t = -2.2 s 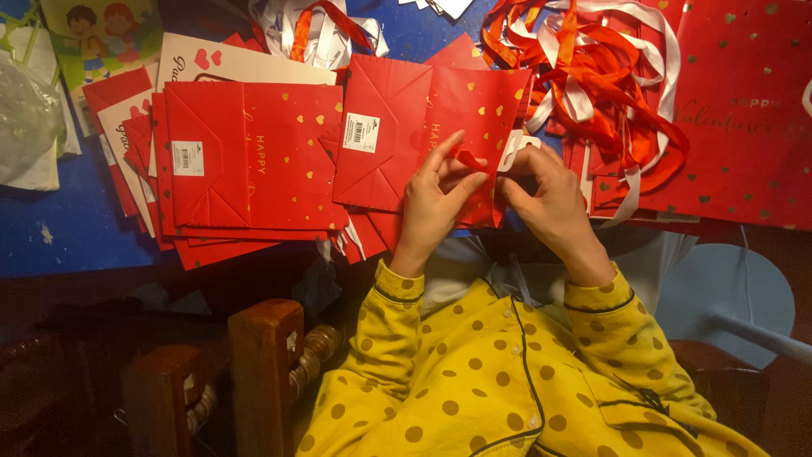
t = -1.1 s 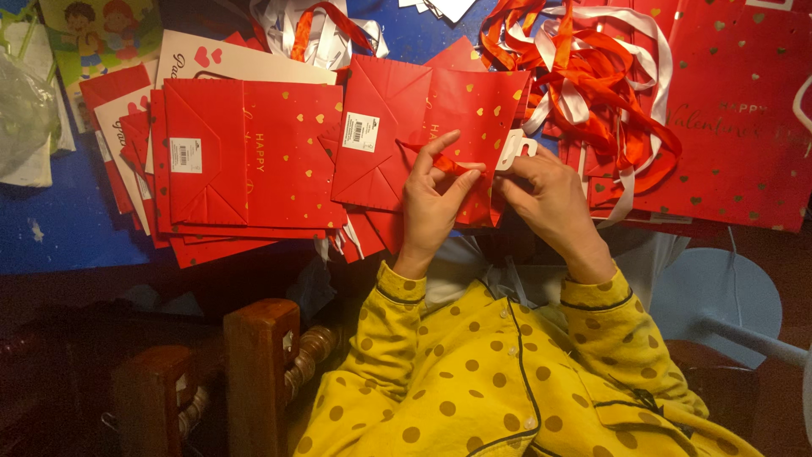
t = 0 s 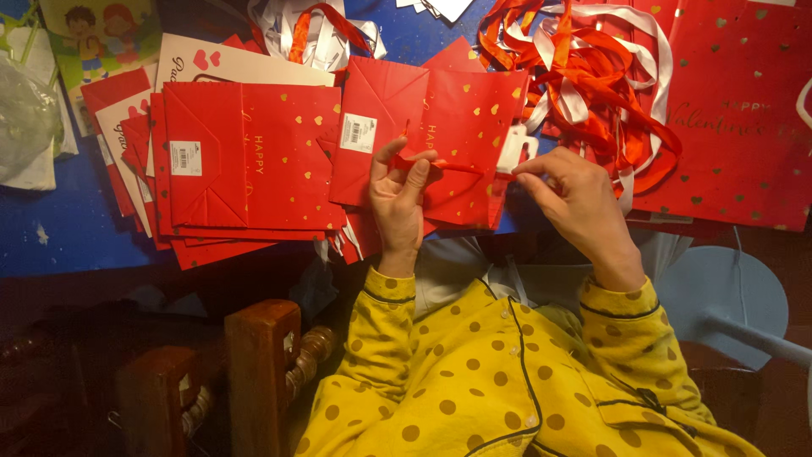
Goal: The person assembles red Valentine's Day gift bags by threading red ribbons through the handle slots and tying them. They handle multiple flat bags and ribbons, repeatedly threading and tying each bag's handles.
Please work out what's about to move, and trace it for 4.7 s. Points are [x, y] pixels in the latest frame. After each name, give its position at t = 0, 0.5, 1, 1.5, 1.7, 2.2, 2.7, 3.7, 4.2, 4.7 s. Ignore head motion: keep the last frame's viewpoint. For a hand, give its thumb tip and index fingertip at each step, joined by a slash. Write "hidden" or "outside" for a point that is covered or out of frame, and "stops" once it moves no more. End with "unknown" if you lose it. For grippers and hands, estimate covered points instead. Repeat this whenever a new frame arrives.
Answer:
red Valentine's gift bag with gold hearts: [428, 140] [416, 143] [416, 145] [417, 144] [419, 143] [430, 140] [444, 132] [431, 180] [427, 180] [426, 175]
red satin ribbon: [438, 165] [428, 156] [487, 124] [432, 141] [460, 137] [418, 165] [396, 166] [452, 221] [447, 226] [442, 230]
left hand: [428, 164]/[410, 139] [476, 180]/[458, 196] [481, 180]/[477, 161] [442, 167]/[439, 163] [457, 172]/[452, 167] [431, 182]/[433, 176] [298, 155]/[304, 139] [477, 160]/[474, 159] [472, 154]/[468, 159] [471, 153]/[468, 158]
right hand: [522, 179]/[522, 169] [520, 172]/[520, 169] [512, 165]/[511, 165] [515, 164]/[517, 167] [517, 163]/[520, 167] [535, 152]/[537, 158] [546, 145]/[545, 150] [526, 173]/[524, 150] [516, 177]/[505, 148] [514, 136]/[497, 123]

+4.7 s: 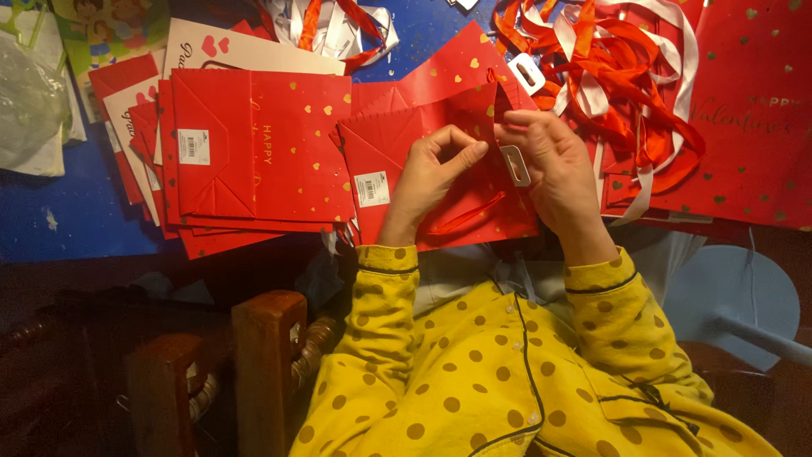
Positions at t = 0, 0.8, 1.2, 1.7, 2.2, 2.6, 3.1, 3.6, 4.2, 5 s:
red satin ribbon: [450, 225] [448, 227] [450, 231] [450, 219] [451, 213] [440, 195] [437, 167] [435, 172] [453, 167] [472, 161]
left hand: [482, 147]/[478, 152] [482, 151]/[477, 160] [481, 157]/[480, 163] [478, 155]/[480, 163] [470, 145]/[478, 162] [451, 133]/[454, 162] [434, 117]/[437, 112] [440, 122]/[438, 117] [453, 128]/[456, 121] [449, 126]/[458, 123]
right hand: [527, 130]/[511, 116] [507, 140]/[507, 132] [517, 137]/[515, 123] [548, 130]/[557, 129] [508, 151]/[519, 113] [529, 139]/[536, 127] [541, 135]/[545, 122] [514, 147]/[523, 117] [541, 137]/[548, 102] [521, 135]/[525, 127]

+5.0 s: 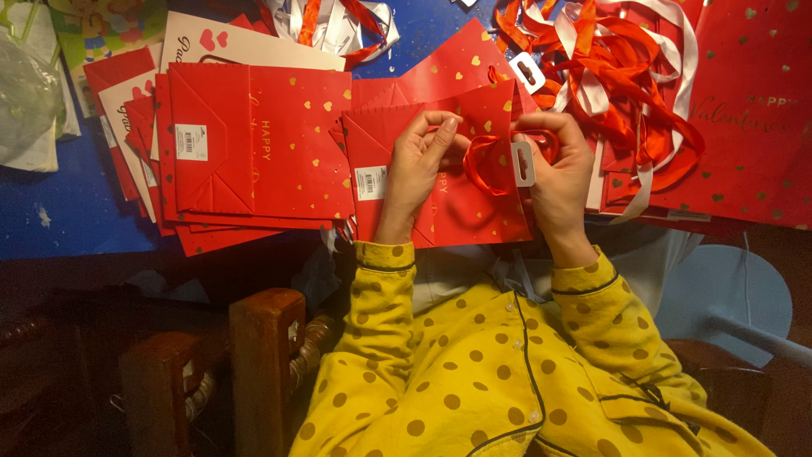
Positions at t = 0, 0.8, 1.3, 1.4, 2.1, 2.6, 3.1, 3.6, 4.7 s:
red Valentine's gift bag with gold hearts: [435, 168] [437, 172] [438, 168] [440, 165] [456, 163] [449, 160] [443, 131] stops
red satin ribbon: [472, 159] [510, 147] [503, 146] [501, 146] [485, 144] hidden hidden hidden hidden
red satin ribbon: hidden hidden hidden hidden hidden hidden [682, 130] [673, 122] [662, 79]
left hand: [449, 123]/[459, 121] [536, 203]/[486, 120] [495, 192]/[492, 141] [487, 191]/[484, 142] [464, 196]/[466, 152] [451, 232]/[454, 215] [513, 161]/[506, 131] [523, 165]/[500, 120] [500, 164]/[496, 127]
right hand: [521, 133]/[525, 125] [577, 123]/[592, 123] [517, 171]/[504, 155] [503, 193]/[488, 169] [594, 172]/[596, 131] [547, 180]/[548, 159] [546, 157]/[527, 169] [616, 128]/[612, 125] [659, 107]/[653, 89]

